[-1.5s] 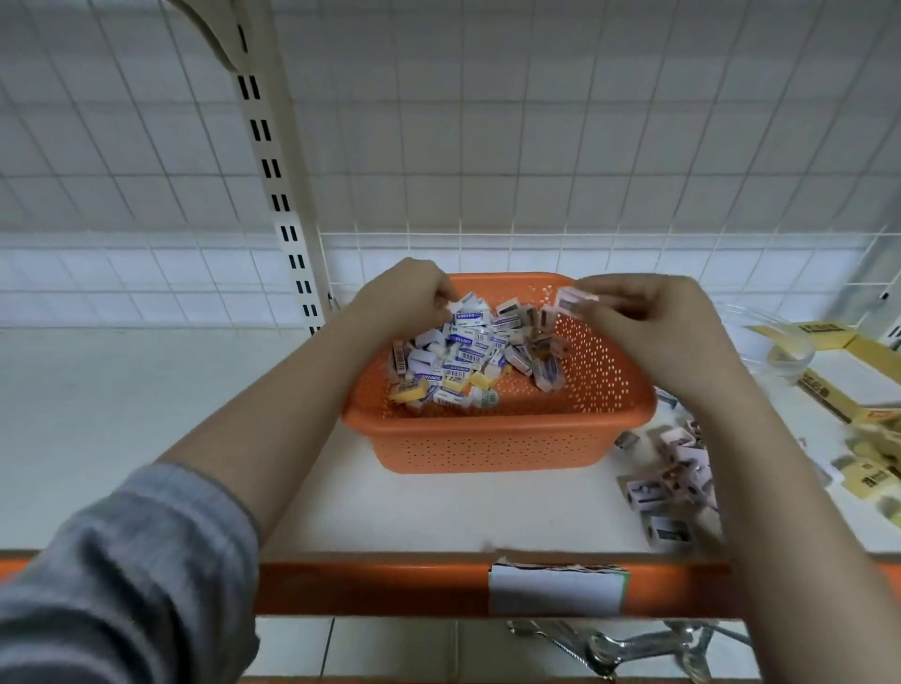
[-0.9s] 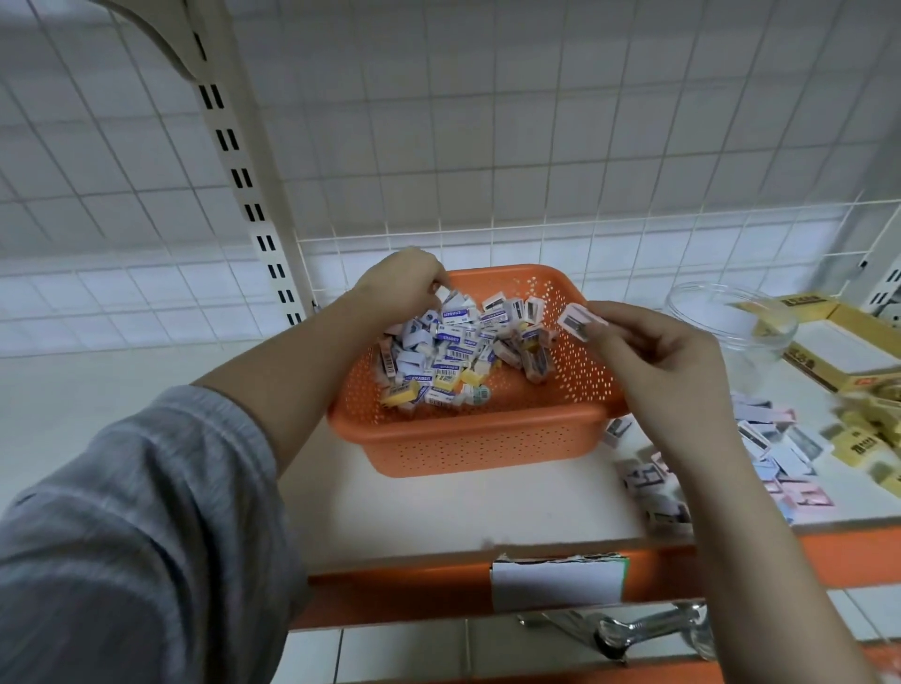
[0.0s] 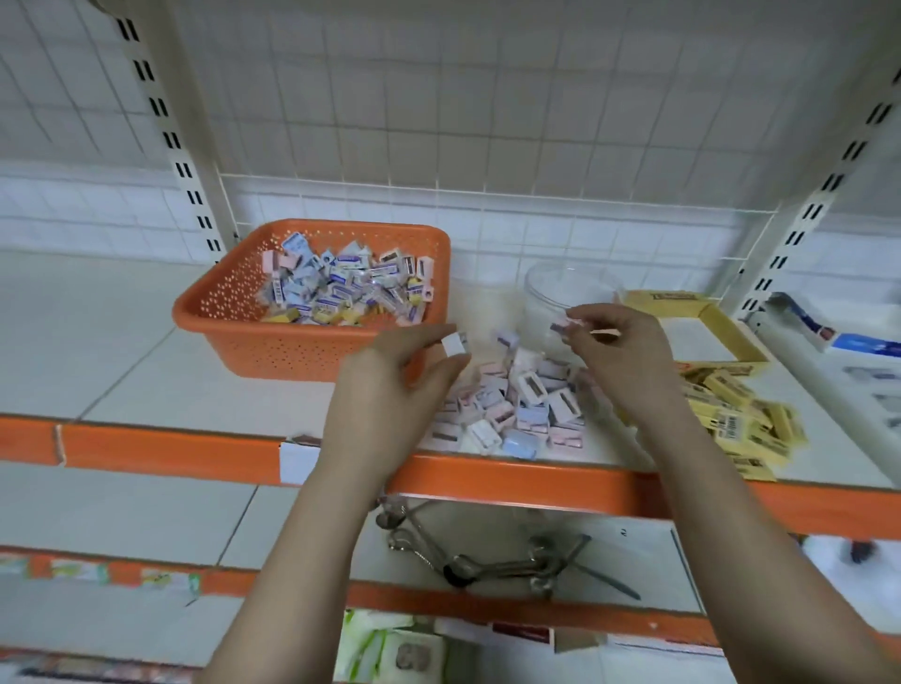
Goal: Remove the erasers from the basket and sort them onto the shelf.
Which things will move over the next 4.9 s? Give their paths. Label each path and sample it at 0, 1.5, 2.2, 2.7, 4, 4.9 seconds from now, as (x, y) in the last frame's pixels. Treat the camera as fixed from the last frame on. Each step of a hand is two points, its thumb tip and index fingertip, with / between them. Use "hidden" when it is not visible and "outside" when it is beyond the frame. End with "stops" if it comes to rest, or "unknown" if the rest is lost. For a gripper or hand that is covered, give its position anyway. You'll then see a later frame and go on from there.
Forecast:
pale pink pencil sharpener: (566, 329) hidden hidden hidden (587, 378) (587, 378)
white eraser with blue label: hidden hidden (380, 240) (387, 269) (673, 374) outside
left hand: (463, 356)/(455, 322) (262, 271)/(276, 256) (286, 255)/(301, 246) (311, 278)/(322, 267) (503, 400)/(512, 374) (797, 388)/(782, 368)
right hand: (568, 320)/(564, 313) (357, 265)/(356, 258) (370, 251)/(386, 242) (389, 269)/(402, 265) (683, 372)/(691, 355) outside

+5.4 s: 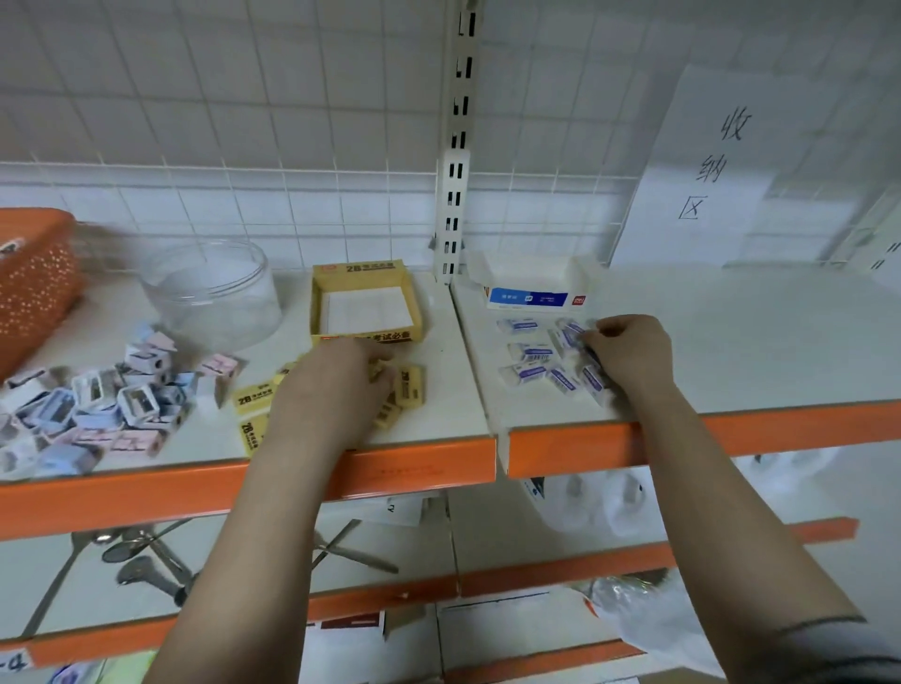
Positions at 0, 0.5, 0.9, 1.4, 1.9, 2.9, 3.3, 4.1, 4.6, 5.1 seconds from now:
white eraser with blue label: hidden hidden hidden hidden hidden outside outside (113, 332) (304, 342) (537, 383)
small pastel pencil sharpener: hidden hidden hidden hidden hidden hidden outside (30, 393) hidden hidden
left hand: (392, 359)/(394, 340) (236, 296)/(248, 277) outside outside outside outside outside (27, 402)/(37, 402) (106, 329)/(140, 308) (344, 354)/(366, 345)
right hand: (583, 332)/(592, 350) (419, 307)/(423, 288) outside/(14, 243) outside outside outside outside (127, 327)/(124, 327) (316, 334)/(313, 332) (555, 381)/(555, 396)

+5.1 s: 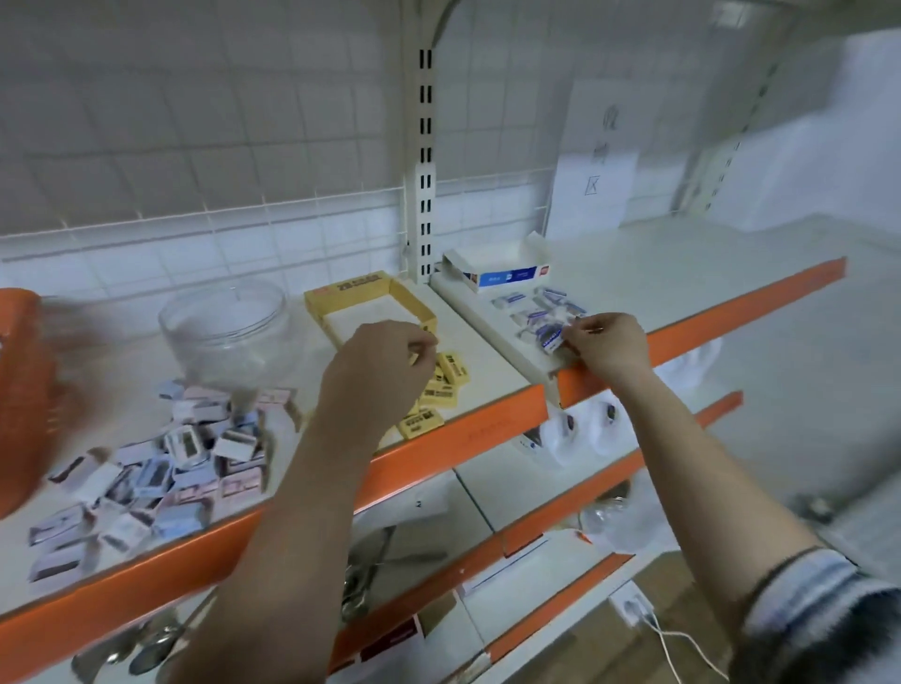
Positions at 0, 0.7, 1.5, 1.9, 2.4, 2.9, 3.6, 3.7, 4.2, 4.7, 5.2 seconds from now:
white eraser with blue label: hidden hidden hidden hidden outside outside outside (125, 379) (609, 309) (572, 301) (581, 302)
white eraser with blue label: hidden hidden hidden hidden hidden hidden outside (43, 350) (451, 342) (507, 278) (533, 298)
left hand: (430, 342)/(437, 333) (223, 330)/(244, 321) outside outside outside outside outside (30, 359)/(42, 349) (455, 343)/(450, 336) (502, 276)/(499, 269) (531, 293)/(526, 286)
right hand: (569, 329)/(569, 342) (412, 307)/(410, 300) outside outside outside outside (80, 387)/(70, 387) (196, 380)/(190, 381) (608, 317)/(617, 316) (578, 301)/(579, 307) (627, 296)/(619, 300)

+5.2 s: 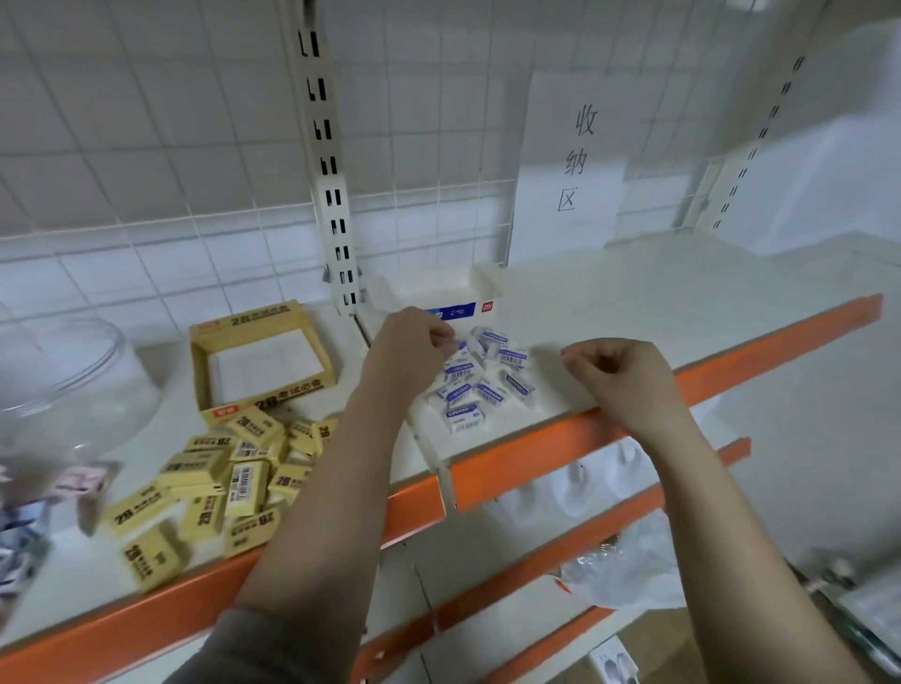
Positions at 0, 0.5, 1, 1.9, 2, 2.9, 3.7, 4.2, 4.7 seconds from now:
left hand: (452, 341)/(451, 330) (318, 372)/(333, 363) outside outside outside outside outside outside outside
right hand: (567, 354)/(557, 359) (502, 391)/(487, 385) (14, 530)/(50, 474) outside outside outside outside outside outside

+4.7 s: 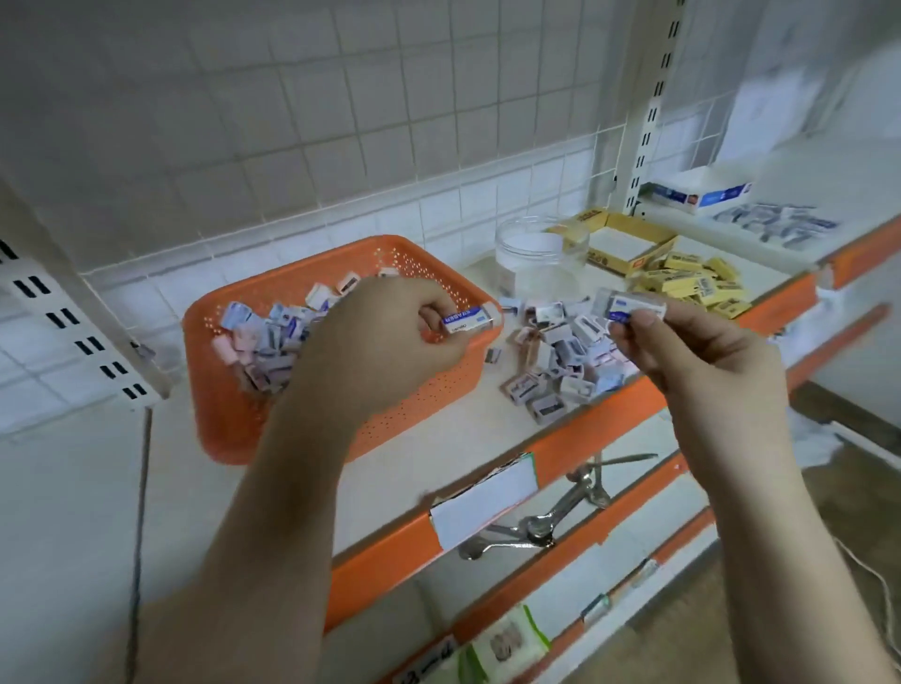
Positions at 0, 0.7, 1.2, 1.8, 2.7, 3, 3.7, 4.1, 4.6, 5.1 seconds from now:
white eraser with blue label: (633, 309) outside (883, 207) (842, 217) stops
white eraser with blue label: (469, 319) (817, 289) (783, 233) (762, 207) hidden hidden hidden hidden hidden hidden
white eraser with blue label: hidden hidden hidden hidden hidden hidden hidden hidden (383, 245) (440, 265)
left hand: (464, 334)/(467, 324) (847, 294)/(824, 276) (803, 230)/(788, 220) (784, 198)/(760, 195) (678, 263)/(667, 260) (507, 391)/(495, 377) (262, 364)/(263, 351) (233, 368)/(243, 351) (305, 318)/(309, 307) (355, 344)/(347, 321)
right hand: (637, 306)/(627, 304) outside (884, 197)/(883, 197) (872, 197)/(854, 207) (765, 256)/(742, 235) (638, 331)/(615, 298) (352, 310)/(342, 299) (325, 325)/(334, 310) (382, 260)/(392, 257) (437, 274)/(445, 267)

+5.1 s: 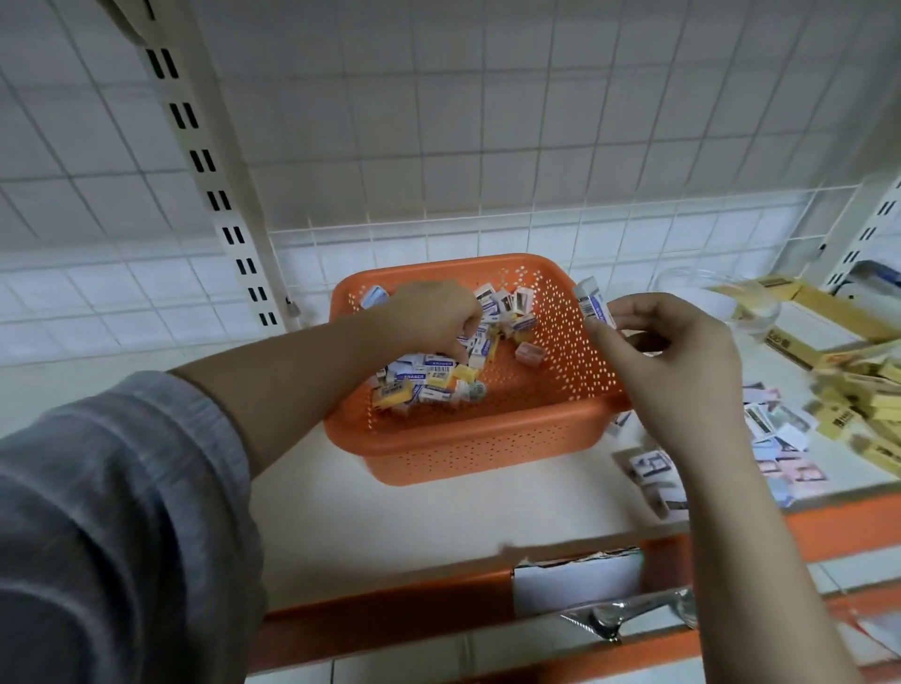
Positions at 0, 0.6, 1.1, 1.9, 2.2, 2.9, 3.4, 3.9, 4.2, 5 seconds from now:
white eraser with blue label: (594, 305) (606, 313) outside outside outside outside outside outside hidden hidden
white eraser with blue label: hidden (450, 295) (651, 387) outside outside outside outside hidden hidden hidden
left hand: (472, 357)/(471, 331) (462, 308)/(466, 287) (647, 372)/(671, 363) outside outside outside outside outside/(891, 371) (611, 442)/(596, 417) (414, 370)/(418, 354)
right hand: (590, 315)/(602, 310) (601, 328)/(611, 323) (893, 439)/(896, 423) outside outside outside outside outside (886, 419)/(855, 367) (520, 346)/(520, 343)

